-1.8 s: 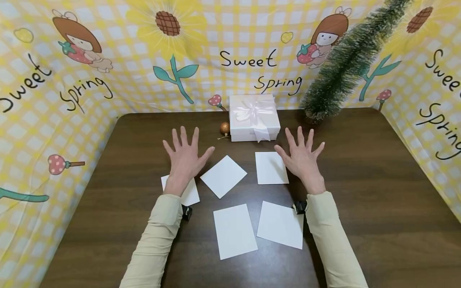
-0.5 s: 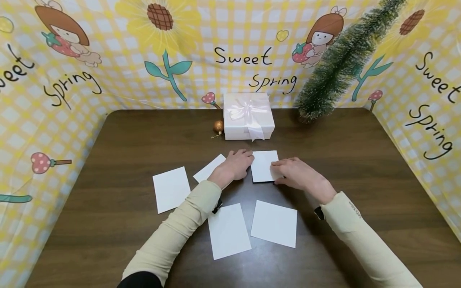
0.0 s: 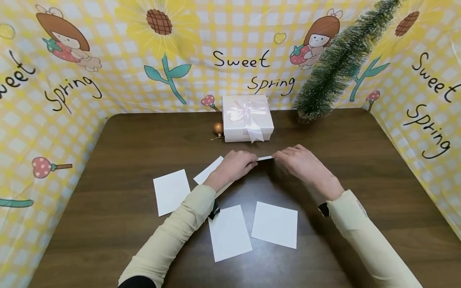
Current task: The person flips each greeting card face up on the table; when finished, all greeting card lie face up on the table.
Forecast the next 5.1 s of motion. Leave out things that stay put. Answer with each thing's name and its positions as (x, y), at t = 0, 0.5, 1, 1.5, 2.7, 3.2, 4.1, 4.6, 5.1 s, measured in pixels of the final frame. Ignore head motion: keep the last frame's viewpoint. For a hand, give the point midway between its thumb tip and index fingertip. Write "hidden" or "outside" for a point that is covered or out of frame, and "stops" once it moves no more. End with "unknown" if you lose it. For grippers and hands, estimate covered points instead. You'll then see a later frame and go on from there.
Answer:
dark purple greeting card: (266, 158) (266, 153) (266, 157) (269, 147) (266, 159) stops
cream greeting card: (274, 225) (274, 225) (274, 225) (274, 225) (274, 225) (274, 225) (275, 222) (276, 220) (272, 200)
left hand: (248, 164) (244, 163) (253, 156) (249, 149) (243, 169) (244, 167) (247, 207) (248, 208) (250, 201)
right hand: (269, 160) (267, 154) (272, 159) (268, 150) (273, 165) (272, 165) (272, 227) (277, 227) (281, 197)

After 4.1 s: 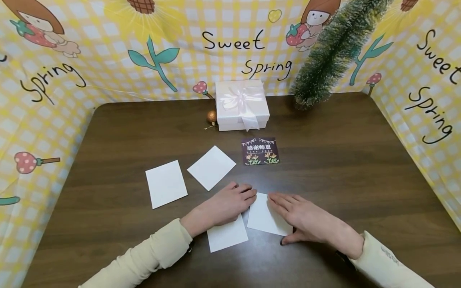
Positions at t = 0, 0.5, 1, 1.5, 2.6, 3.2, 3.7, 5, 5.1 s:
cream greeting card: (270, 214) (272, 211) (267, 192) (261, 171) (266, 177) (267, 184) (264, 186) (255, 189) (255, 189)
dark purple greeting card: (212, 168) (212, 168) (212, 168) (212, 168) (212, 168) (212, 168) (212, 168) (201, 169) (201, 169)
left hand: (242, 199) (242, 200) (244, 194) (241, 178) (242, 186) (241, 192) (234, 183) (200, 157) (199, 157)
right hand: (267, 219) (272, 219) (276, 189) (266, 169) (276, 184) (277, 191) (271, 185) (201, 181) (202, 180)

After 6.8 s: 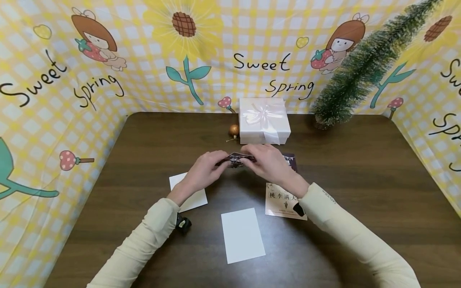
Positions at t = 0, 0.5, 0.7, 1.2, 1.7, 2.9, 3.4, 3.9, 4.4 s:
dark purple greeting card: (237, 159) (243, 157) (245, 154) (241, 147) (236, 163) (233, 167) stops
cream greeting card: (243, 235) (243, 235) (243, 235) (243, 235) (243, 235) (243, 235) (242, 234) (239, 225) (237, 196)
left hand: (223, 163) (222, 161) (220, 158) (215, 155) (213, 173) (218, 201) (212, 218) (214, 218) (221, 200)
right hand: (234, 157) (244, 160) (247, 155) (247, 159) (244, 172) (236, 213) (243, 241) (245, 230) (242, 187)

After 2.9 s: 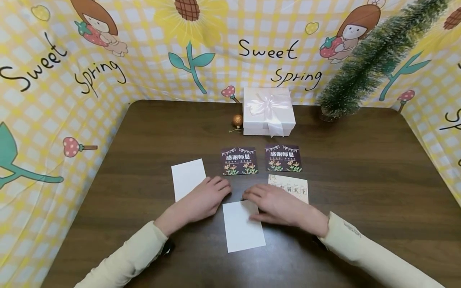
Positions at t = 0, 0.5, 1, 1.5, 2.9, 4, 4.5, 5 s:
cream greeting card: (243, 226) (243, 225) (240, 216) (239, 188) (241, 167) (240, 176) (238, 191) (239, 196)
left hand: (220, 192) (214, 209) (216, 209) (223, 192) (223, 173) (215, 187) (213, 201) (212, 206)
right hand: (238, 205) (244, 232) (246, 222) (245, 179) (247, 166) (251, 180) (249, 192) (250, 198)

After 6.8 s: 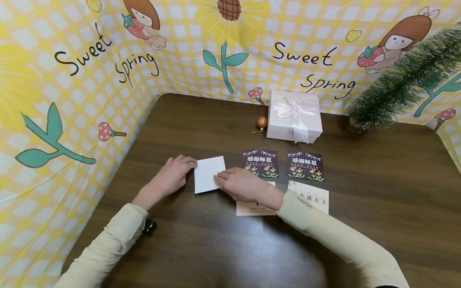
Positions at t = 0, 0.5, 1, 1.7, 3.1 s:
pale blue calligraphy greeting card: (210, 174) (215, 163) (225, 155) (226, 158) (218, 147)
left hand: (184, 168) (196, 166) (201, 160) (213, 155) (194, 153)
right hand: (212, 181) (223, 161) (227, 150) (229, 157) (230, 150)

